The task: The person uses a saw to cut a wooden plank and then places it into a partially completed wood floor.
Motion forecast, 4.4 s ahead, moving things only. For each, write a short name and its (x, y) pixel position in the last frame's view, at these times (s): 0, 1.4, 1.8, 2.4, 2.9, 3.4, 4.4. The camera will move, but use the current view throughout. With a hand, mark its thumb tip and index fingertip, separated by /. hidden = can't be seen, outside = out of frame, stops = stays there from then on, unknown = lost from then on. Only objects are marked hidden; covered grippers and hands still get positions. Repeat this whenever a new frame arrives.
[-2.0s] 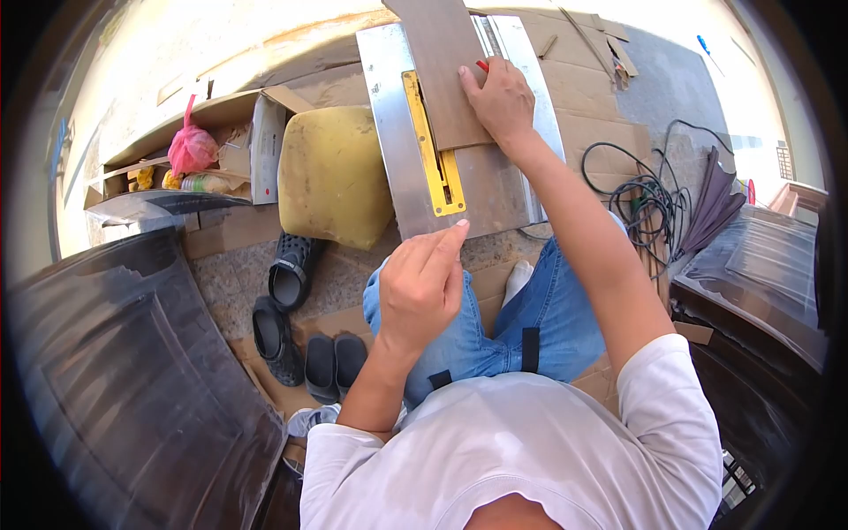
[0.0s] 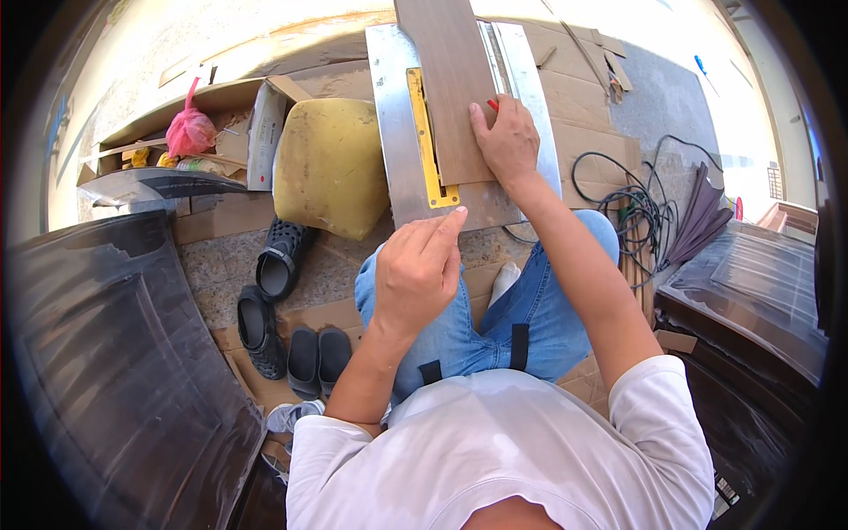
brown wooden floor plank: (441, 56) (442, 60) (443, 60) (444, 64) (447, 71) (448, 74) (447, 85)
red marking pen: (493, 105) (492, 111) (493, 115) (493, 123) (495, 129) (495, 135) (496, 148)
right hand: (475, 109)/(496, 105) (475, 115)/(494, 115) (475, 119)/(495, 119) (476, 127)/(497, 122) (478, 132)/(499, 129) (479, 139)/(500, 137) (480, 151)/(501, 144)

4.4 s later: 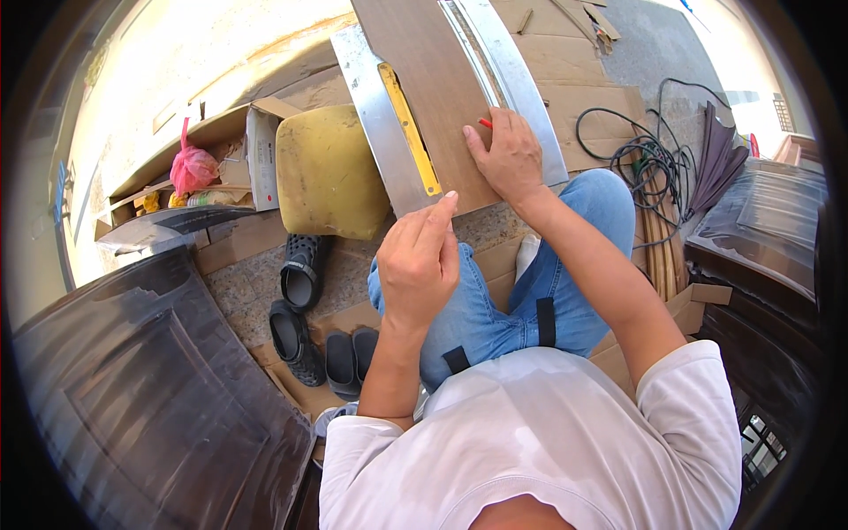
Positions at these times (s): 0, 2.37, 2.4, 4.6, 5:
red marking pen: (485, 123) (483, 114) (484, 115) (493, 142) (497, 144)
right hand: (469, 130)/(490, 119) (468, 120)/(487, 114) (468, 122)/(487, 115) (477, 149)/(497, 131) (479, 149)/(500, 132)

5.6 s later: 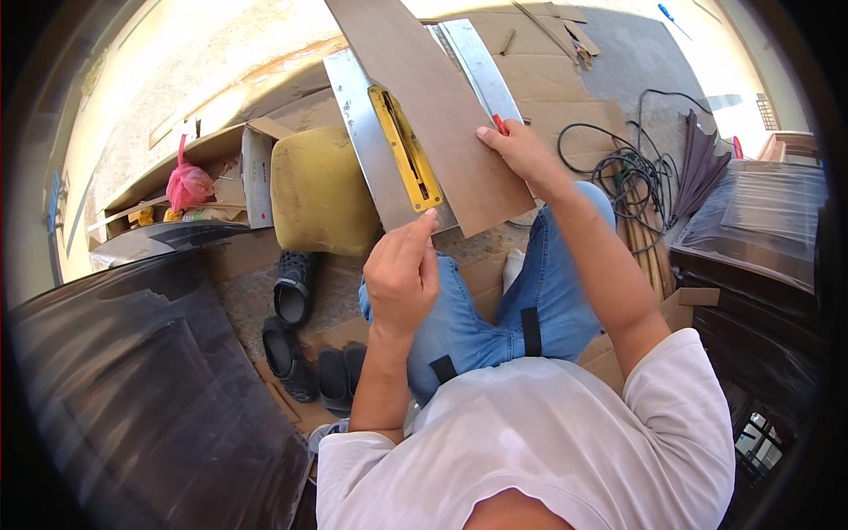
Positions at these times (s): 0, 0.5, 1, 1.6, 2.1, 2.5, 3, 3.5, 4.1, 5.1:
brown wooden floor plank: (428, 90) (476, 68) (517, 79) (514, 211) (470, 186) (316, 196) (336, 169) (341, 161) (346, 171) (356, 174)
red marking pen: (500, 126) (565, 108) (680, 186) (632, 127) (584, 83) (544, 54) (494, 65) (435, 38) (381, 26) hidden
left hand: (422, 235)/(433, 211) (262, 248)/(259, 222) (106, 279)/(102, 270) (497, 184)/(466, 96) (378, 277)/(349, 293) (294, 250)/(305, 276) (310, 206)/(315, 238) (313, 198)/(304, 211) (322, 200)/(321, 208) (327, 208)/(325, 215)
right hand: (480, 128)/(490, 141) (539, 108)/(540, 124) (664, 186)/(650, 181) (721, 280)/(720, 251) (653, 10)/outside (518, 47)/(510, 41) (482, 65)/(481, 64) (430, 39)/(432, 38) (381, 47)/(384, 39) (390, 52)/(386, 51)

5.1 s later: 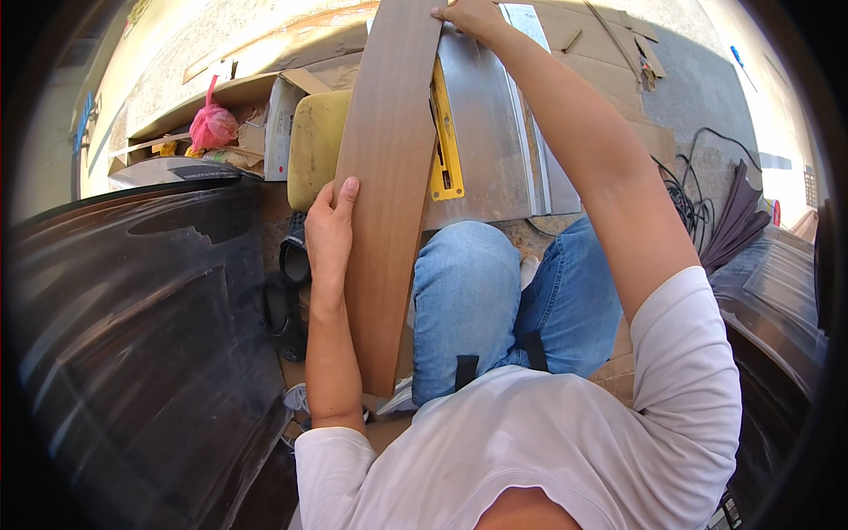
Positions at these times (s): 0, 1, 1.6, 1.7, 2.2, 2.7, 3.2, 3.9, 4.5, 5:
left hand: (351, 178)/(348, 184) (350, 180)/(351, 191) (344, 185)/(345, 195) (348, 176)/(347, 186) (353, 159)/(349, 170) (350, 165)/(346, 171) (350, 165)/(346, 172) (349, 165)/(344, 171) (350, 172)/(343, 175) (351, 177)/(345, 179)
right hand: (449, 26)/(445, 23) (448, 24)/(440, 22) (424, 14)/outside (434, 11)/outside (449, 8)/(455, 12) (441, 5)/outside (442, 7)/outside (443, 8)/outside (443, 12)/outside (443, 15)/outside

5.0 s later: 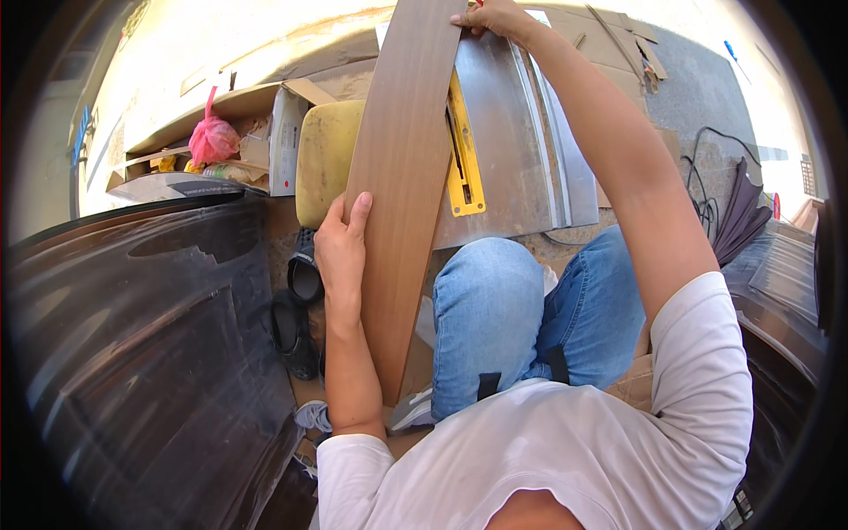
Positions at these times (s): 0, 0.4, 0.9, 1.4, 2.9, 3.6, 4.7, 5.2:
brown wooden floor plank: (404, 156) (401, 151) (404, 148) (403, 152) (401, 155) (401, 142) (397, 128) (400, 133)
left hand: (366, 192)/(357, 193) (366, 182)/(358, 191) (367, 180)/(359, 189) (368, 184)/(359, 191) (366, 188)/(356, 194) (364, 172)/(355, 186) (361, 150)/(350, 172) (363, 159)/(352, 172)
right hand: (452, 21)/outside (453, 14)/outside (455, 13)/outside (455, 15)/outside (455, 19)/outside (460, 9)/outside stops

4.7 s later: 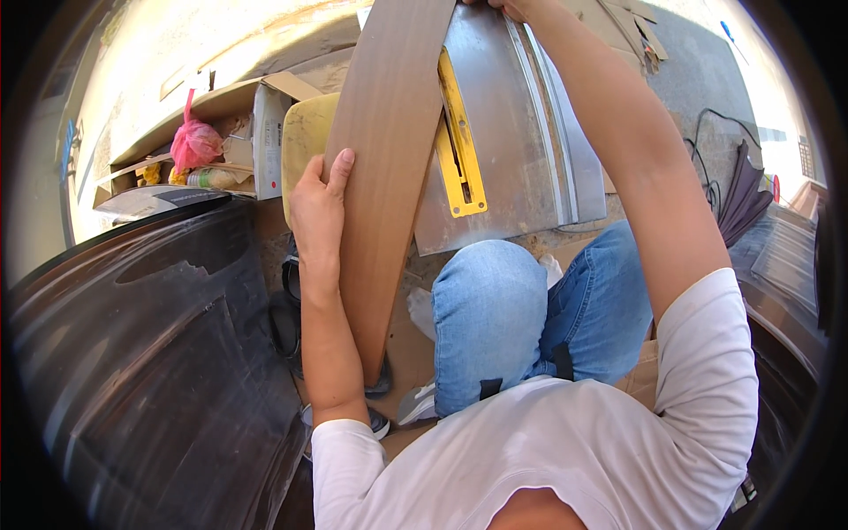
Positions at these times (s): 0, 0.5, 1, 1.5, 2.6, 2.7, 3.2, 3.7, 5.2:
brown wooden floor plank: (388, 119) (391, 125) (394, 131) (393, 133) (393, 131) (393, 131) (394, 137) (395, 140) (394, 155)
left hand: (350, 147)/(340, 170) (352, 157)/(342, 169) (357, 166)/(346, 177) (355, 169)/(345, 184) (356, 166)/(346, 178) (356, 167)/(346, 179) (356, 171)/(347, 184) (357, 176)/(347, 190) (358, 194)/(353, 205)

